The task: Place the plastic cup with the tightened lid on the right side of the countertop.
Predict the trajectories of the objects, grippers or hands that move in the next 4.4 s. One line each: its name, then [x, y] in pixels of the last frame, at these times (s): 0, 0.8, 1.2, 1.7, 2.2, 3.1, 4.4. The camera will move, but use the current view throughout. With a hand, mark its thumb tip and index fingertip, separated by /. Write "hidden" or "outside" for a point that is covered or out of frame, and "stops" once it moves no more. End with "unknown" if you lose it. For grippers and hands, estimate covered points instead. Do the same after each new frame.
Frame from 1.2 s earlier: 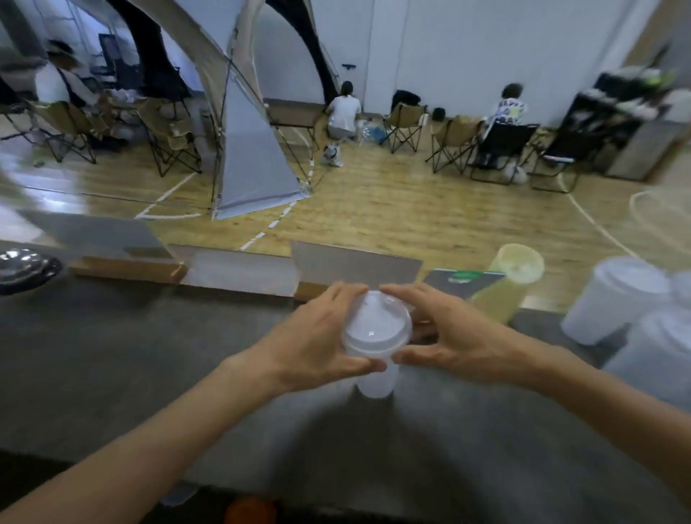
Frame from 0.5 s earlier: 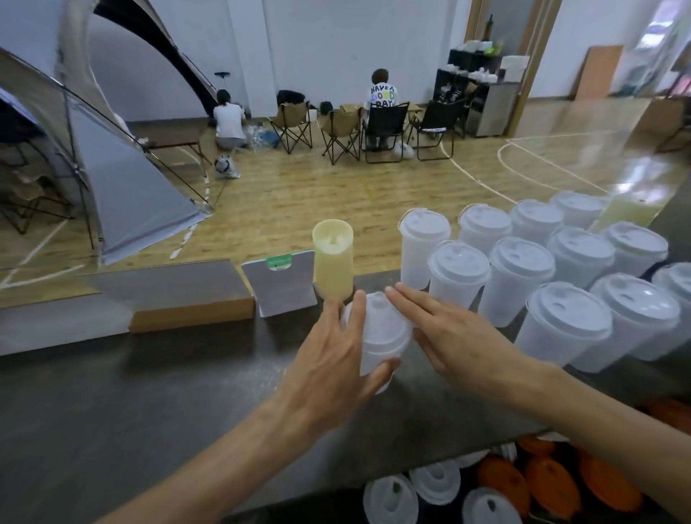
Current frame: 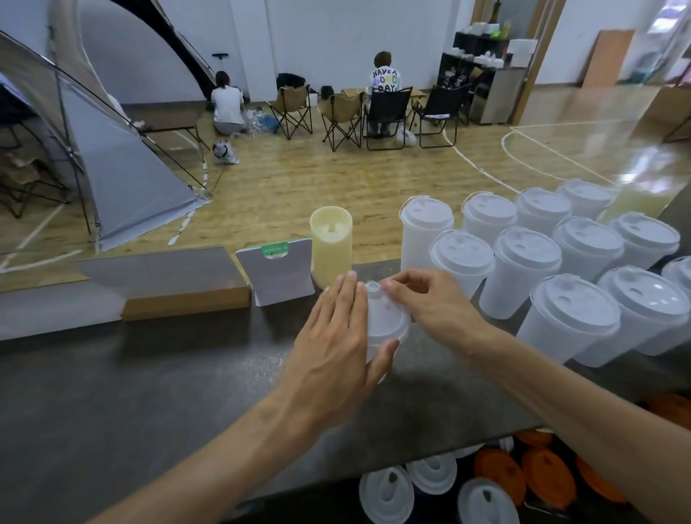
translucent plastic cup with white lid: [380, 330] [379, 327] [377, 325] [370, 328] [369, 330] [363, 330] [496, 328]
left hand: [391, 334]/[357, 286] [394, 333]/[360, 278] [365, 320]/[354, 274] [352, 313]/[344, 278] [348, 284]/[363, 286] [361, 270]/[373, 276] [515, 343]/[483, 277]
right hand: [382, 278]/[377, 289] [384, 320]/[384, 280] [387, 313]/[390, 273] [389, 309]/[379, 273] [390, 308]/[378, 273] [386, 307]/[380, 270] [515, 332]/[509, 302]

